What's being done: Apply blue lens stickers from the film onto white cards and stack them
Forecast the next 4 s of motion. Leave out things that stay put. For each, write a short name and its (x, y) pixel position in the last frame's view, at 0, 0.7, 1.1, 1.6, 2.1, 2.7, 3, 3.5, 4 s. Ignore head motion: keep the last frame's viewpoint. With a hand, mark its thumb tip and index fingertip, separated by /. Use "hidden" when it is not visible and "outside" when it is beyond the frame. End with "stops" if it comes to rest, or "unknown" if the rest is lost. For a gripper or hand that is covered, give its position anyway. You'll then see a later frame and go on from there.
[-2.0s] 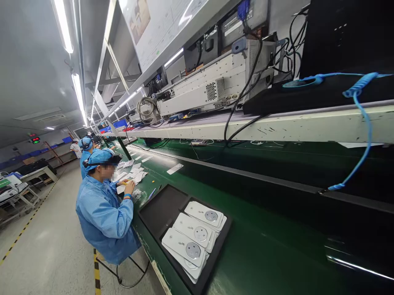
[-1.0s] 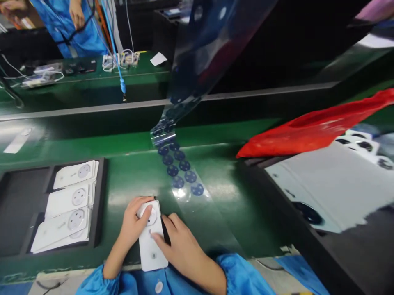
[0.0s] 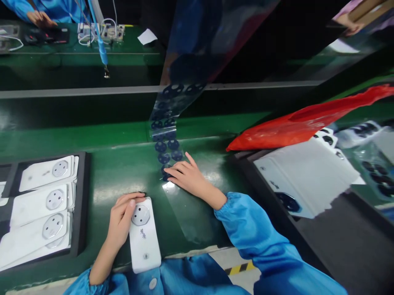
round blue lens sticker: hidden (177, 190) (145, 214) (148, 215) (145, 219) stops
clear film strip of blue stickers: (164, 125) (155, 131) stops
left hand: (134, 201)/(145, 201) (136, 204)/(146, 203) (143, 223)/(147, 203) (146, 231)/(147, 203) (147, 231)/(148, 203) (148, 235)/(148, 202) stops
right hand: (169, 177)/(165, 171) (171, 173)/(175, 186) (157, 214)/(154, 215) (153, 219)/(154, 217) (148, 218)/(160, 203) stops

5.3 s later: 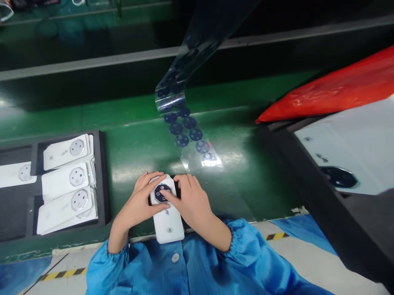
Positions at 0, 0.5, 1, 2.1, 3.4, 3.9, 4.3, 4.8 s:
white phone back card: (166, 211) (167, 211) (169, 205) (233, 141) stops
round blue lens sticker: (163, 193) (161, 191) (164, 187) (227, 128) stops
round blue lens sticker: hidden hidden hidden (205, 150) (201, 170) (171, 189) stops
clear film strip of blue stickers: (171, 100) (171, 100) (171, 100) (181, 85) (181, 105) (173, 102) stops
left hand: (166, 202)/(168, 177) (167, 202)/(166, 178) (165, 201)/(160, 174) (164, 196)/(161, 180) (168, 202)/(164, 177) (171, 204)/(164, 178) (174, 203)/(163, 179) (176, 204)/(163, 179)
right hand: (162, 187)/(174, 185) (174, 192)/(169, 184) (182, 195)/(184, 200) (200, 158)/(200, 144) (209, 182)/(204, 177) (174, 190)/(184, 173) (172, 190)/(186, 172) (173, 190)/(187, 172)

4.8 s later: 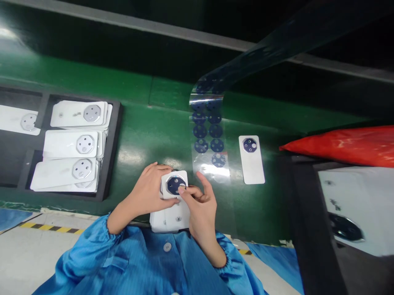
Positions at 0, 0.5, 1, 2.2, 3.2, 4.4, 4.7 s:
white phone back card: (172, 200) (172, 200) (171, 200) (171, 198) (266, 158) (262, 161) (262, 161)
round blue lens sticker: (176, 185) (175, 186) (175, 185) (171, 181) (271, 142) (264, 146) (264, 146)
clear film strip of blue stickers: (206, 98) (206, 98) (206, 98) (206, 98) (206, 98) (222, 102) (215, 100)
left hand: (176, 201)/(173, 173) (176, 200)/(173, 173) (176, 200)/(173, 173) (172, 193)/(171, 170) (174, 190)/(174, 172) (171, 190)/(174, 173) (171, 191)/(175, 174)
right hand: (181, 187)/(197, 173) (180, 187)/(196, 173) (180, 187)/(195, 173) (179, 174)/(180, 168) (283, 154)/(280, 145) (214, 169)/(214, 165) (218, 177)/(220, 180)

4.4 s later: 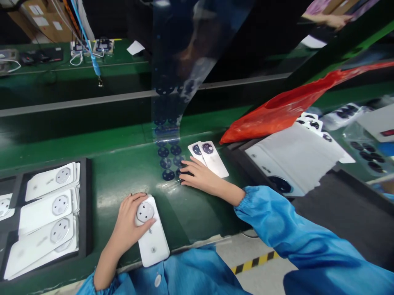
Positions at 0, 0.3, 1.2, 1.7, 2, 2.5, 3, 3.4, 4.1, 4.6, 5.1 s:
round blue lens sticker: (181, 172) (179, 173) (147, 210) (142, 211) stops
clear film strip of blue stickers: (167, 131) (160, 133) stops
left hand: (151, 216)/(147, 200) (151, 217)/(148, 200) (155, 220)/(148, 200) (154, 222)/(149, 200) (156, 221)/(148, 199) stops
right hand: (182, 181)/(180, 178) (183, 187)/(186, 190) (152, 209)/(155, 206) (149, 212)/(156, 185) (148, 213)/(153, 188) (149, 215)/(153, 190) (148, 214)/(152, 191) (149, 215)/(151, 193) (149, 213)/(147, 199) stops

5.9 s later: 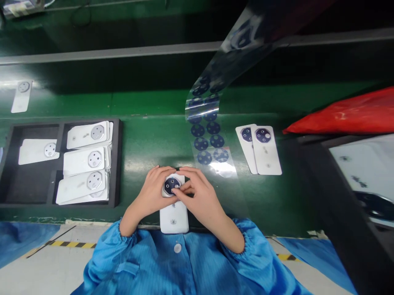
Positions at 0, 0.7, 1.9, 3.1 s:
white phone back card: (174, 204) (173, 202) (194, 194) (275, 145)
round blue lens sticker: (172, 186) (171, 185) (192, 178) (272, 126)
right hand: (178, 189)/(176, 176) (166, 184)/(174, 171) (210, 176)/(204, 173) (202, 165)/(197, 149)

